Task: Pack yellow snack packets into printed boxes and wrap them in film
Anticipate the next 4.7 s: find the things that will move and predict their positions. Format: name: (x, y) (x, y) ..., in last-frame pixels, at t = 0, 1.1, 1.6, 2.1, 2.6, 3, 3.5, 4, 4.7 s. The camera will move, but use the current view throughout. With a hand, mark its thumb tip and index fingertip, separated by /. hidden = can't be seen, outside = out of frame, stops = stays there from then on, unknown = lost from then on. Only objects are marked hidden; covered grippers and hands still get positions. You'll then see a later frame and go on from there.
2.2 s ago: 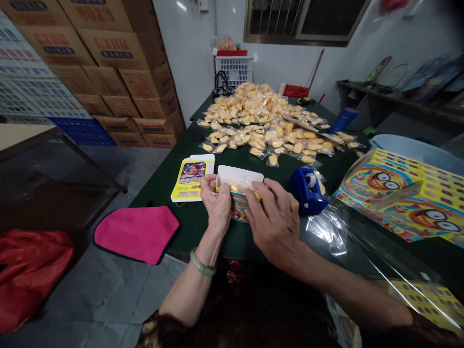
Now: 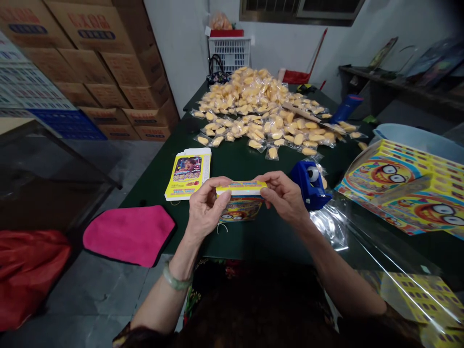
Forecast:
left hand: (230, 194)/(230, 186) (237, 198)/(235, 199) (237, 198)/(231, 193) (238, 199)/(231, 193) (242, 197)/(231, 197) (242, 200)/(231, 199) (243, 201)/(232, 203) (241, 203)/(253, 194) (239, 194)/(249, 193)
right hand: (259, 190)/(258, 183) (261, 200)/(257, 191) (320, 188)/(327, 194) (326, 188)/(330, 196) unknown

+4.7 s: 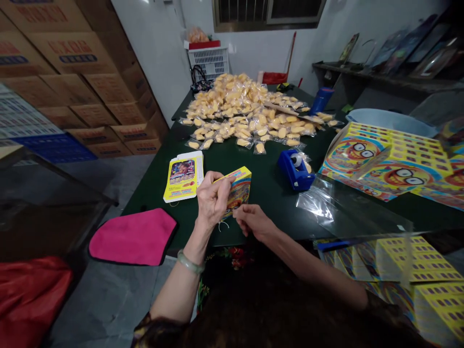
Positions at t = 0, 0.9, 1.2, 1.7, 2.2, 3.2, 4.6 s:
yellow printed snack box: (236, 189) (276, 186) (325, 186) (315, 162) hidden hidden hidden
yellow printed snack box: (183, 176) (183, 176) (183, 176) (183, 176) (183, 176) (185, 177) (251, 185)
left hand: (228, 182)/(237, 181) (269, 186)/(259, 169) (318, 182)/(322, 161) (289, 155)/(277, 147) (278, 175)/(270, 171) (204, 179)/(185, 169) (254, 194)/(251, 183)
right hand: (231, 214)/(239, 221) (301, 198)/(305, 183) (338, 184)/(337, 158) (344, 179)/(340, 170) unknown

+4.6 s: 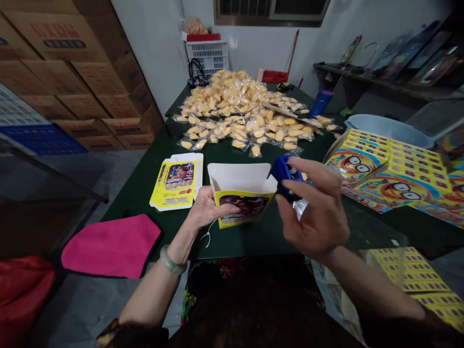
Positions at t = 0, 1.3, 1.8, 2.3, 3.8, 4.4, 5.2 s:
yellow printed snack box: (241, 198) (229, 217) (225, 216) (225, 221) (233, 208) (230, 213) (222, 224)
left hand: (243, 209)/(241, 194) (218, 205)/(216, 205) (220, 209)/(221, 203) (213, 213)/(218, 215) (231, 208)/(220, 200) (234, 211)/(223, 207) (234, 213)/(226, 210)
right hand: (271, 202)/(269, 190) (258, 204)/(251, 200) (254, 205)/(250, 200) (256, 221)/(248, 214) (308, 184)/(309, 190) (279, 212)/(279, 219) (235, 214)/(240, 226)

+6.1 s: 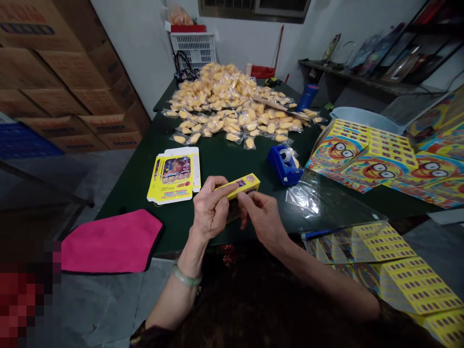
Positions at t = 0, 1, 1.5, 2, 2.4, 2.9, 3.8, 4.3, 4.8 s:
yellow printed snack box: (239, 192) (226, 206) (220, 188) (213, 196) (207, 203) (214, 206) (232, 195) (240, 197) (239, 196)
bunch of yellow snack packets: hidden hidden hidden (231, 139) (241, 155) (246, 140) (262, 114) (284, 101) (244, 151)
single yellow snack packet: hidden hidden hidden hidden hidden hidden hidden (206, 182) (196, 185)
single yellow snack packet: hidden hidden hidden hidden (225, 163) (257, 186) stops
left hand: (225, 196)/(241, 187) (214, 183)/(204, 183) (210, 182)/(207, 182) unknown
right hand: (235, 199)/(240, 214) (254, 212)/(241, 203) (239, 113)/(229, 128) (222, 145)/(221, 133) (236, 153)/(233, 154) (246, 133)/(245, 137) (275, 94)/(275, 99) (292, 76)/(284, 82) (249, 139)/(252, 138)

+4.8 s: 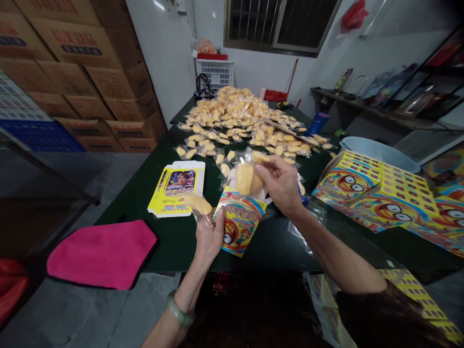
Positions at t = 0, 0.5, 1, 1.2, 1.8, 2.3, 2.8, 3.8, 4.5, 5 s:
yellow printed snack box: (239, 220) (242, 220) (237, 216) (235, 210) (240, 208) (241, 206) (249, 215) (286, 262) (242, 216) (239, 214)
bunch of yellow snack packets: (249, 177) (261, 187) (240, 184) (237, 185) (248, 171) (259, 166) (257, 189) hidden hidden hidden
single yellow snack packet: (197, 203) (200, 202) (202, 195) (202, 197) (204, 194) (201, 194) (202, 200) (215, 211) (289, 169) (255, 186)
left hand: (222, 208)/(223, 220) (223, 210)/(223, 219) (222, 199)/(222, 212) (220, 199)/(225, 211) (218, 202)/(221, 211) (215, 206)/(217, 209) (221, 210)/(225, 216) (234, 229)/(243, 229) (211, 213)/(215, 220) (209, 211)/(213, 216)
right hand: (255, 166)/(258, 165) (269, 179)/(269, 173) (245, 177)/(242, 178) (230, 206)/(233, 183) (262, 159)/(262, 169) (277, 151)/(274, 155) (258, 183)/(260, 190) (236, 200)/(236, 212) (288, 159)/(292, 155) (255, 176)/(259, 181)

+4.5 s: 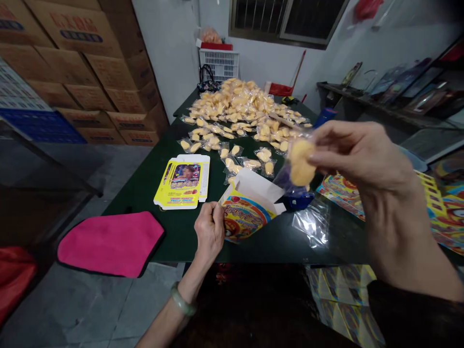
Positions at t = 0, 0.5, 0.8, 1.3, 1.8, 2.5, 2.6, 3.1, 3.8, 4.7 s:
yellow printed snack box: (248, 210) (245, 207) (246, 207) (236, 209) (233, 207) (234, 211) (235, 211) (236, 210) (239, 209) (237, 205)
single yellow snack packet: (301, 162) (265, 180) (256, 186) hidden hidden hidden hidden hidden hidden hidden
left hand: (217, 206)/(221, 213) (215, 204)/(219, 209) (216, 203)/(220, 209) (212, 206)/(217, 213) (214, 192)/(208, 186) (208, 194)/(208, 193) (211, 197)/(209, 188) (214, 202)/(221, 198) (223, 199)/(227, 200) (233, 201)/(231, 198)
right hand: (302, 151)/(304, 148) (265, 169)/(269, 175) (259, 179)/(260, 182) (237, 189)/(233, 192) (263, 178)/(253, 169) (252, 200)/(246, 191) (253, 194)/(248, 190) (257, 190)/(249, 192) (258, 195)/(248, 196) (309, 189)/(305, 187)

